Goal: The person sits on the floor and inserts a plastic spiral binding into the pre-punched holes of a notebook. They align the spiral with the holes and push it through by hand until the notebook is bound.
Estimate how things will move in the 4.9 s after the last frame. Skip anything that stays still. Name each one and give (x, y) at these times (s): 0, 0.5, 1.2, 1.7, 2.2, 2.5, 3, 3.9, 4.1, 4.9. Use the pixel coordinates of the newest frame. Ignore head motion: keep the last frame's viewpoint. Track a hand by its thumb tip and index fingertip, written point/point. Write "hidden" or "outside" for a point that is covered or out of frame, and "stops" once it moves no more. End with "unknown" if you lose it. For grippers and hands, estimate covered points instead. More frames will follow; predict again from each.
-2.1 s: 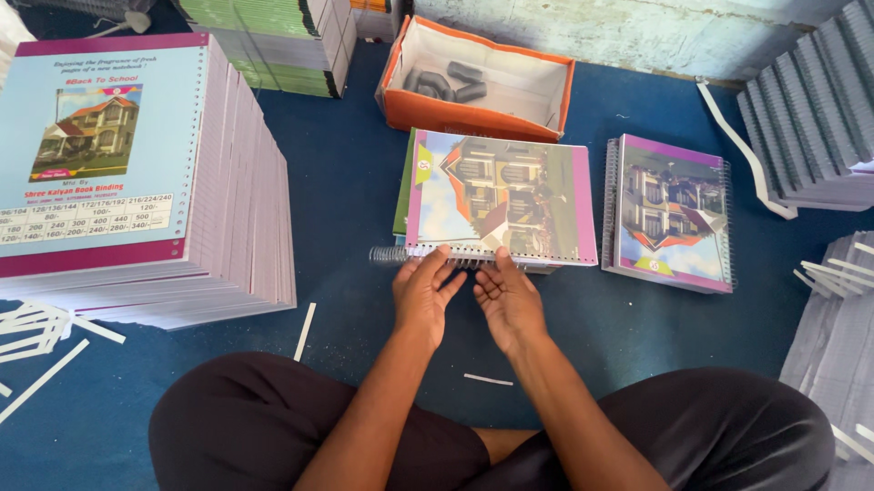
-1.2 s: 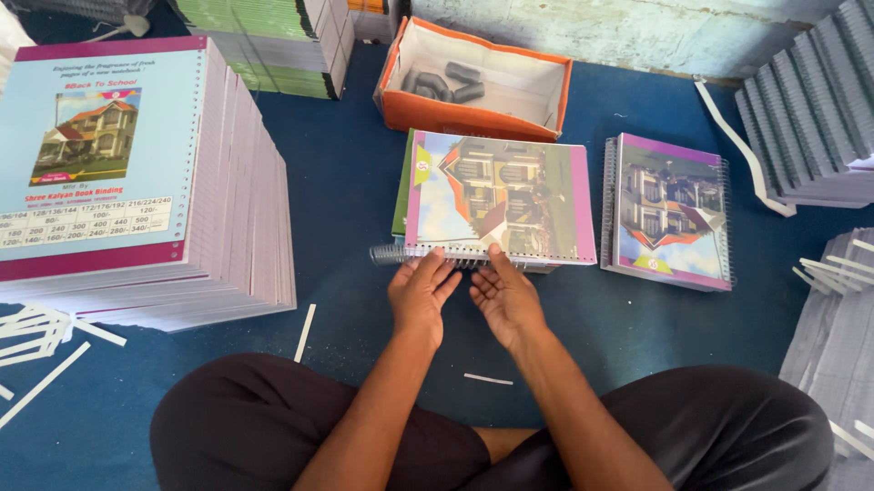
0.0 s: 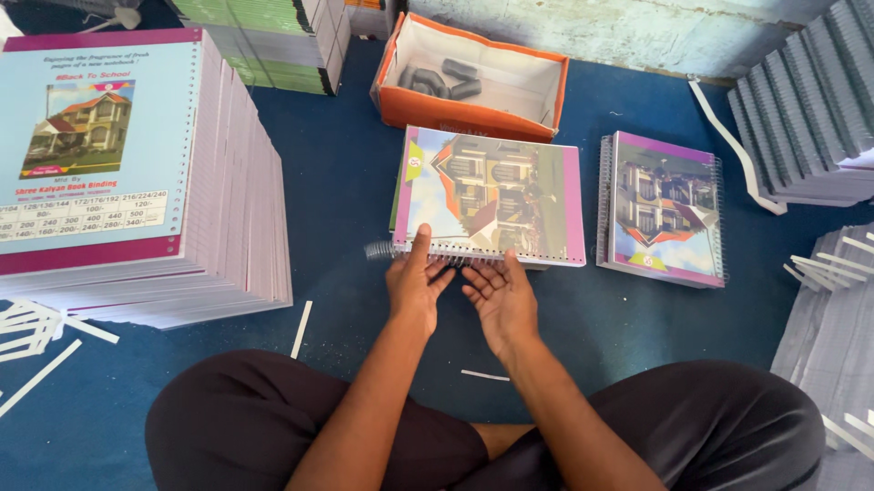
left hand: (425, 232)/(431, 240) (437, 248)/(431, 247) (450, 247)/(443, 248) (437, 253)/(434, 243) (433, 239)/(437, 245) (437, 255)/(433, 245) (437, 240)/(436, 253) (420, 233)/(431, 239) (420, 238)/(426, 238) (432, 233)/(428, 253)
right hand: (511, 252)/(485, 256) (515, 246)/(489, 257) (495, 257)/(493, 249) (514, 240)/(485, 251) (498, 247)/(488, 258) (502, 252)/(487, 253) (500, 247)/(492, 264) (518, 246)/(496, 256) (531, 248)/(503, 252) (509, 253)/(503, 248)

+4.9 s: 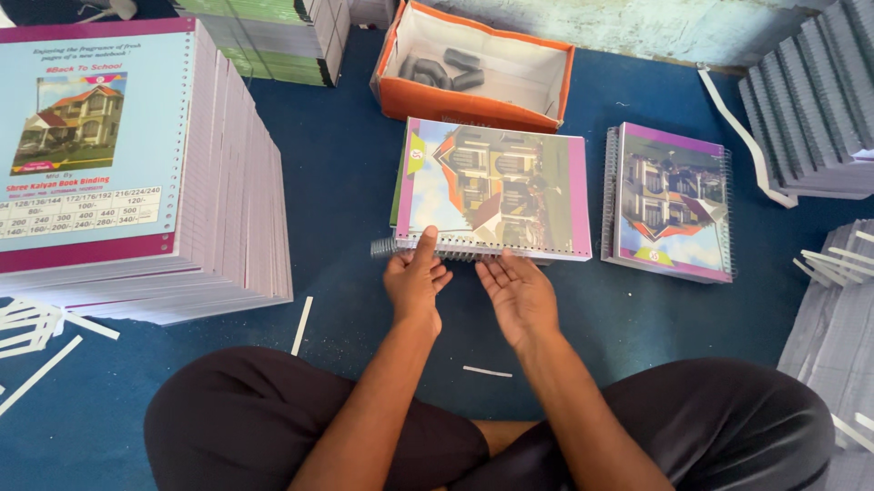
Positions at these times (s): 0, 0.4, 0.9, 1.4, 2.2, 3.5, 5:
left hand: (432, 229)/(428, 249) (431, 245)/(431, 238) (422, 231)/(433, 241) (441, 236)/(434, 246) (422, 230)/(433, 240) (454, 242)/(449, 237) (423, 233)/(407, 237)

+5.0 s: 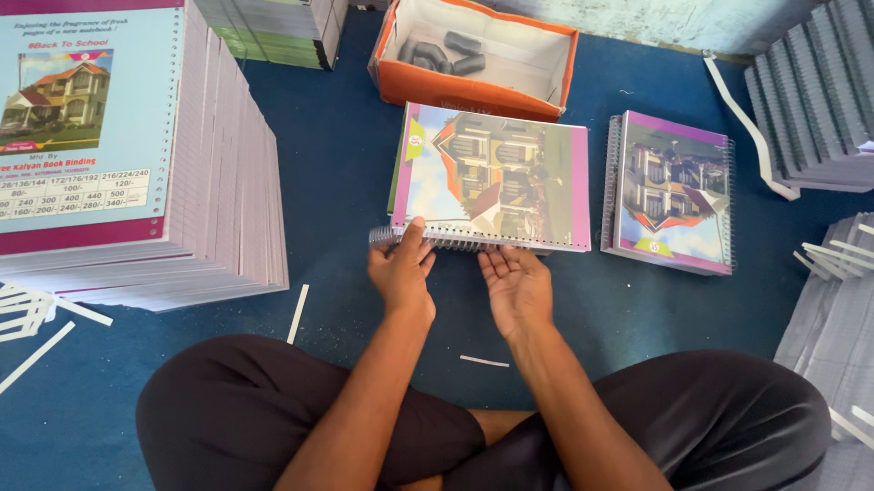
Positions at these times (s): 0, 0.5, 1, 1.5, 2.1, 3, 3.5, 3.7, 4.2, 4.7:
left hand: (421, 224)/(404, 228) (455, 245)/(445, 233) (446, 233)/(444, 234) (447, 226)/(441, 238) (421, 221)/(414, 236) (425, 228)/(417, 227) (431, 225)/(425, 221) (444, 227)/(437, 228) (437, 230)/(435, 224) (418, 219)/(427, 223)
right hand: (509, 245)/(506, 237) (511, 232)/(499, 244) (505, 234)/(496, 245) (504, 243)/(500, 237) (521, 235)/(501, 235) (537, 228)/(509, 248) (523, 231)/(507, 244) (525, 227)/(503, 245) (511, 227)/(494, 245) (504, 234)/(496, 238)

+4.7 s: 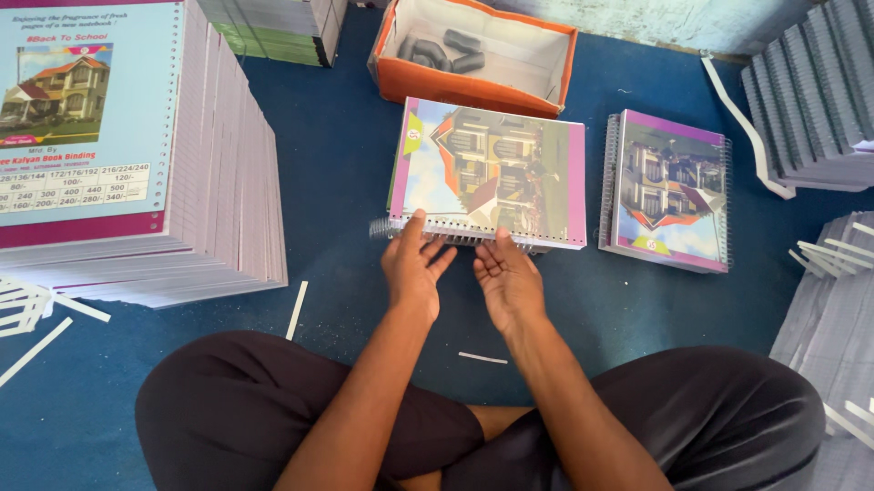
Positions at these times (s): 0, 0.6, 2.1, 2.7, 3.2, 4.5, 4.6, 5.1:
left hand: (418, 217)/(427, 221) (413, 216)/(421, 221) (422, 213)/(427, 221) (422, 211)/(417, 232) (452, 229)/(449, 223) (447, 215)/(444, 231) (444, 214)/(446, 228) (447, 230)/(440, 219)
right hand: (504, 232)/(495, 237) (508, 233)/(505, 236) (544, 234)/(516, 240) (538, 234)/(519, 232) (527, 224)/(510, 243) (519, 230)/(504, 229) (511, 234)/(505, 228) (515, 219)/(504, 243)

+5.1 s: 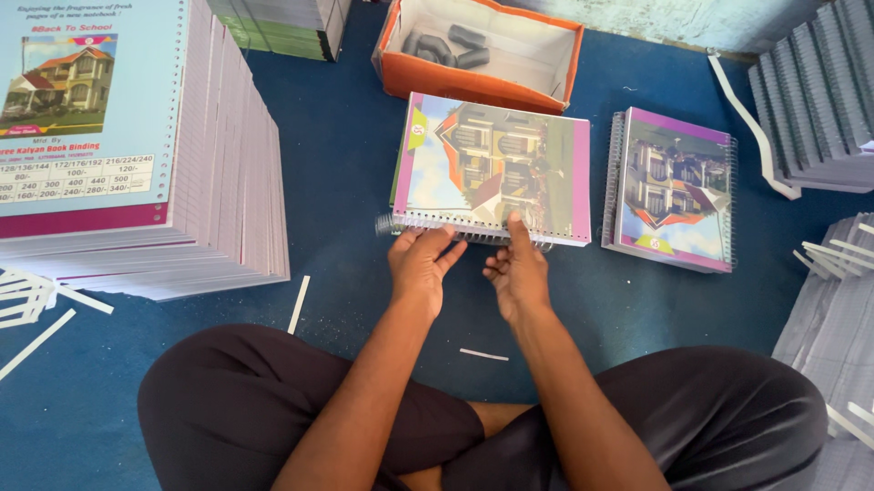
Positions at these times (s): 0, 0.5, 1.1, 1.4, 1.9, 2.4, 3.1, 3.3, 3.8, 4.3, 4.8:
left hand: (448, 228)/(440, 217) (447, 219)/(437, 226) (430, 213)/(420, 227) (421, 214)/(416, 223) (414, 216)/(410, 216) (417, 207)/(411, 225) (406, 219)/(410, 216) (395, 220)/(381, 214) (423, 219)/(395, 214) (455, 226)/(449, 224) (452, 216)/(453, 226)
right hand: (516, 217)/(505, 242) (542, 232)/(513, 233) (542, 224)/(522, 244) (553, 233)/(521, 237) (554, 234)/(523, 241) (523, 230)/(511, 232) (506, 237)/(512, 230) (505, 237)/(511, 230) (510, 238)/(514, 231) (515, 225)/(510, 238) (539, 232)/(512, 235)

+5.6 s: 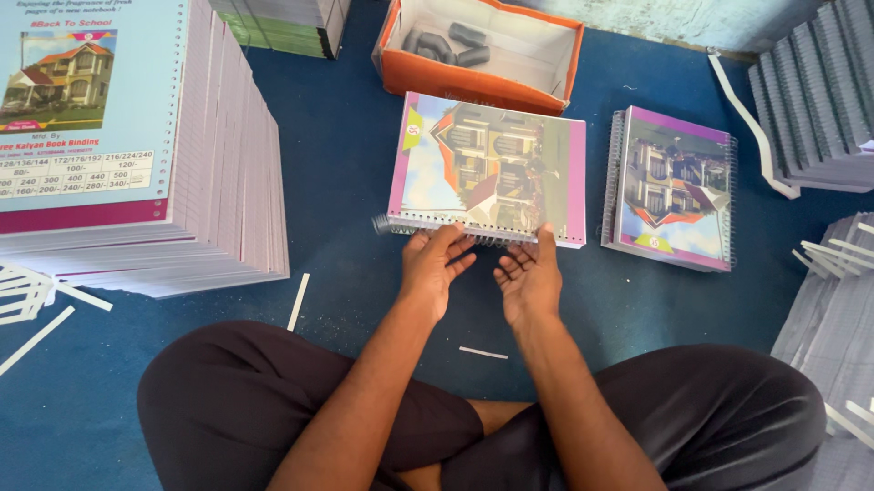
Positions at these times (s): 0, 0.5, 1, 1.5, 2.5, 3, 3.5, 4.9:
left hand: (457, 226)/(455, 224) (456, 217)/(451, 224) (456, 229)/(450, 221) (441, 214)/(438, 216) (414, 217)/(417, 216) (416, 217)/(409, 211) (421, 206)/(415, 222) (428, 207)/(422, 223)
right hand: (549, 228)/(521, 244) (532, 231)/(523, 226) (530, 220)/(512, 232) (517, 228)/(513, 232) (532, 219)/(512, 233) (526, 223)/(511, 235) (511, 232)/(508, 230) (546, 238)/(534, 231)

